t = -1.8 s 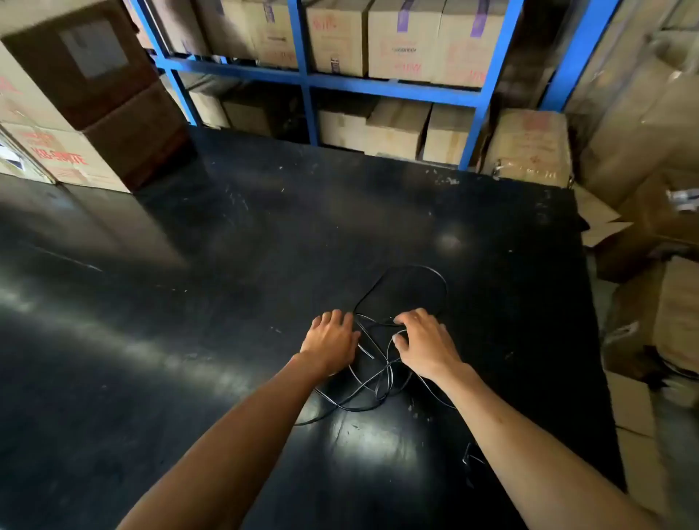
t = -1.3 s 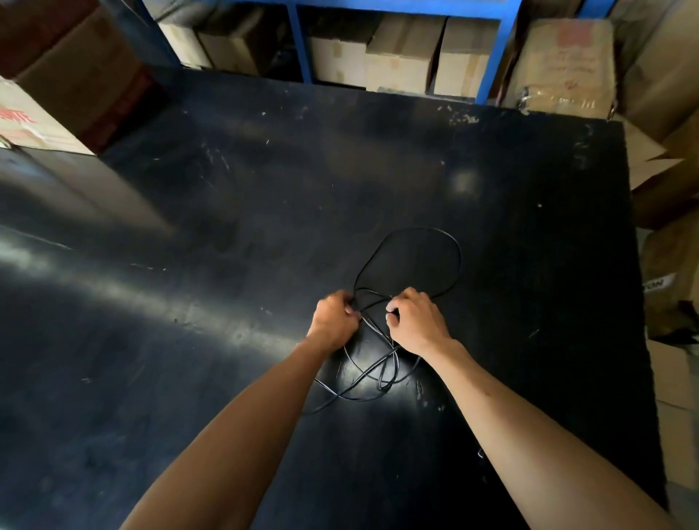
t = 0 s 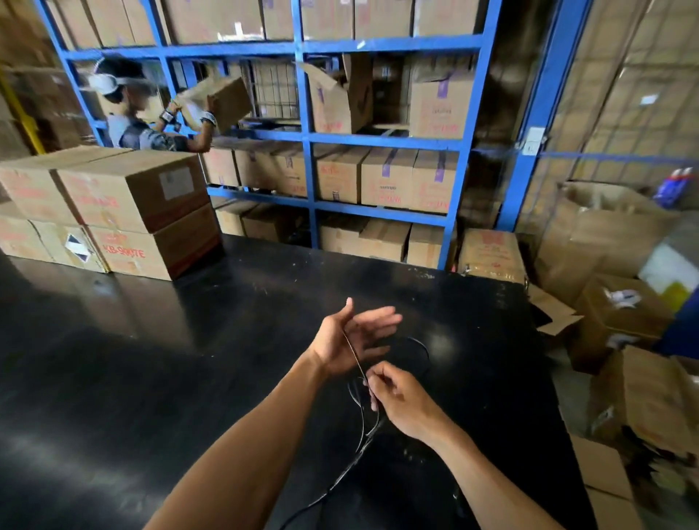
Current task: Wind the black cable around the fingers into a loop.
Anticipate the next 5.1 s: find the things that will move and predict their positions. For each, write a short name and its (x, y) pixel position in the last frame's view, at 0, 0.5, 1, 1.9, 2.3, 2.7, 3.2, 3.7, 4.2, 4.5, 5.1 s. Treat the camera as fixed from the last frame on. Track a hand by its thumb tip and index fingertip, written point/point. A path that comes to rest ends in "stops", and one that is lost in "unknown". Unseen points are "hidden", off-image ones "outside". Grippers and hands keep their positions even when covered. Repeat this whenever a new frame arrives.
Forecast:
black cable: (366, 410) (386, 399) (409, 392) (406, 399) (384, 347) (378, 331) (378, 351) (370, 343) (370, 308) (375, 371) (343, 294)
left hand: (353, 299)/(391, 312) (365, 243)/(413, 270) (348, 272)/(368, 291) (394, 322)/(421, 350) (332, 264)/(361, 272) (335, 226)/(372, 219) (376, 269)/(425, 292) (321, 274)/(348, 290) (341, 235)/(383, 237) (383, 300)/(425, 335) (307, 244)/(347, 250)
right hand: (371, 376)/(367, 391) (385, 362)/(397, 396) (413, 318)/(423, 336) (400, 302)/(406, 326) (399, 322)/(385, 341) (376, 348)/(359, 389) (376, 360)/(389, 374) (392, 315)/(393, 332) (368, 354)/(361, 394) (402, 350)/(413, 344) (381, 346)/(362, 340)

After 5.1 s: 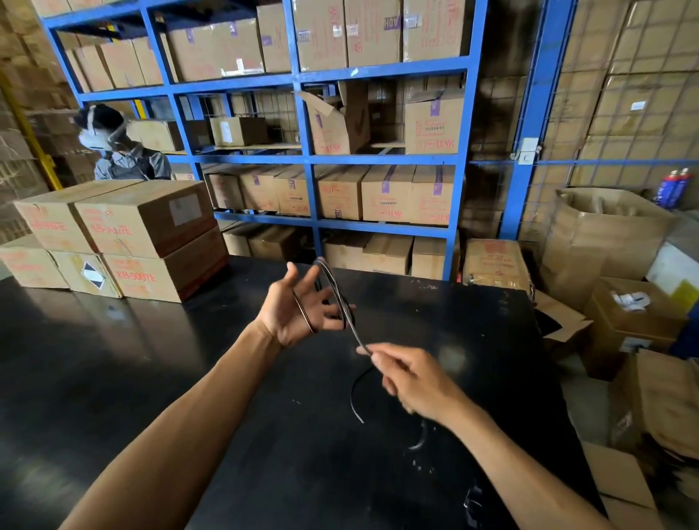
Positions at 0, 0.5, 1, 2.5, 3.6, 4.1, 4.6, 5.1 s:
black cable: (341, 306) (372, 371) (359, 330) (363, 294) (369, 305) (386, 383) (372, 334) (380, 329)
left hand: (306, 260)/(343, 265) (365, 299)/(411, 330) (336, 277)/(366, 294) (324, 247)/(372, 249) (336, 264)/(378, 267) (377, 321)/(418, 350) (344, 289)/(376, 304) (345, 285)/(392, 296)
right hand: (378, 353)/(360, 348) (388, 349)/(394, 354) (386, 331)/(378, 326) (379, 369)/(362, 374) (379, 375)/(365, 382) (407, 306)/(408, 306) (392, 357)/(387, 344) (391, 356)/(392, 354)

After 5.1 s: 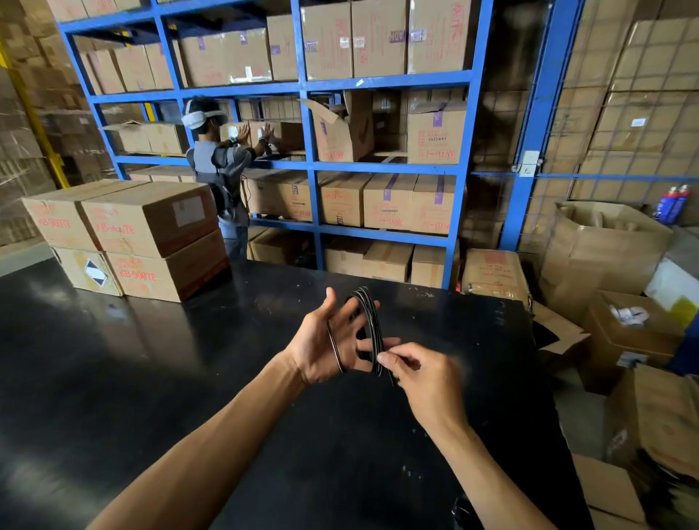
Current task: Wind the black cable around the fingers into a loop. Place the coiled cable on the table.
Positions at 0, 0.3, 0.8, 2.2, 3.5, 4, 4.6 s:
black cable: (371, 331) (365, 330) (363, 321) (373, 368) (362, 376) (377, 383) (396, 420)
left hand: (340, 288)/(385, 300) (354, 291)/(371, 289) (332, 287)/(343, 316) (340, 320)/(348, 363) (332, 360)/(336, 370) (358, 362)/(354, 350) (386, 410)/(400, 398)
right hand: (381, 358)/(383, 356) (387, 357)/(389, 349) (369, 356)/(384, 354) (400, 352)/(388, 386) (383, 385)/(381, 379) (389, 402)/(388, 403) (410, 400)/(433, 371)

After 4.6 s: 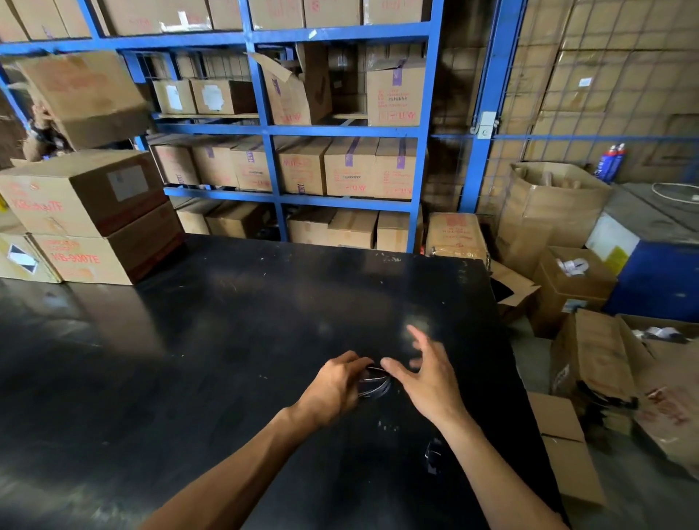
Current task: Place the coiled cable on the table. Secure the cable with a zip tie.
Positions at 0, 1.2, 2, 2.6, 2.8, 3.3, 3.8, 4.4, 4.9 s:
black cable: (371, 381) (380, 426) (404, 421) (407, 426) (406, 422) (404, 425) (402, 402) (410, 394) (418, 397)
black binder clip: (434, 448) (433, 452) (418, 402) (405, 378) (406, 375) (409, 381) (428, 368) hidden hidden
left hand: (361, 373)/(374, 361) (365, 401)/(367, 411) (398, 390)/(403, 391) (407, 398)/(408, 396) (405, 397)/(408, 393) (401, 400)/(406, 400) (397, 390)/(405, 382) (401, 374)/(405, 356) (404, 366)/(411, 354)
right hand: (384, 361)/(405, 332) (419, 466)/(432, 453) (411, 406)/(413, 400) (419, 397)/(419, 389) (422, 394)/(416, 385) (420, 390)/(418, 385) (428, 369)/(433, 371) (435, 375)/(433, 371) (437, 382)/(430, 369)

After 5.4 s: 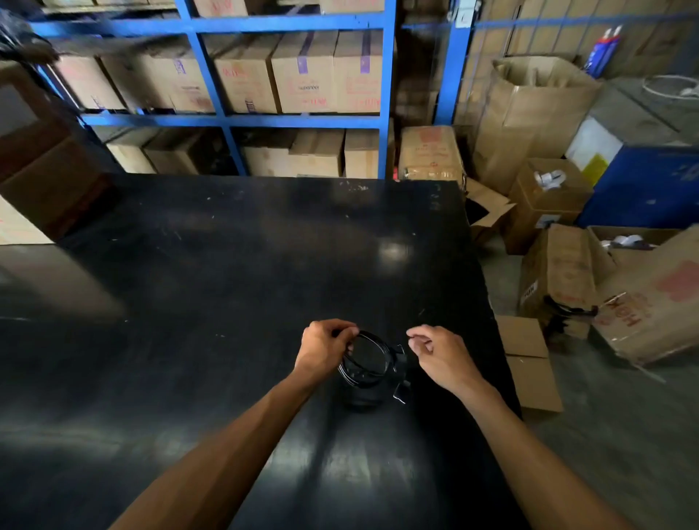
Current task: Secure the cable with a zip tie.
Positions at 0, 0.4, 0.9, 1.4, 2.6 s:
black cable: (365, 360) (353, 361) (373, 373) (368, 384) (362, 381)
black binder clip: (398, 356) (382, 357) (411, 379) hidden (394, 407)
black binder clip: (401, 391) (400, 383) (376, 339) (363, 349) (380, 349)
left hand: (351, 328)/(356, 328) (343, 333)/(344, 334) (363, 339)/(367, 345) (355, 343)/(356, 352) (348, 375)/(353, 356)
right hand: (411, 339)/(405, 333) (406, 367)/(403, 363) (379, 336)/(377, 337) (368, 350)/(359, 340) (378, 352)/(387, 337)

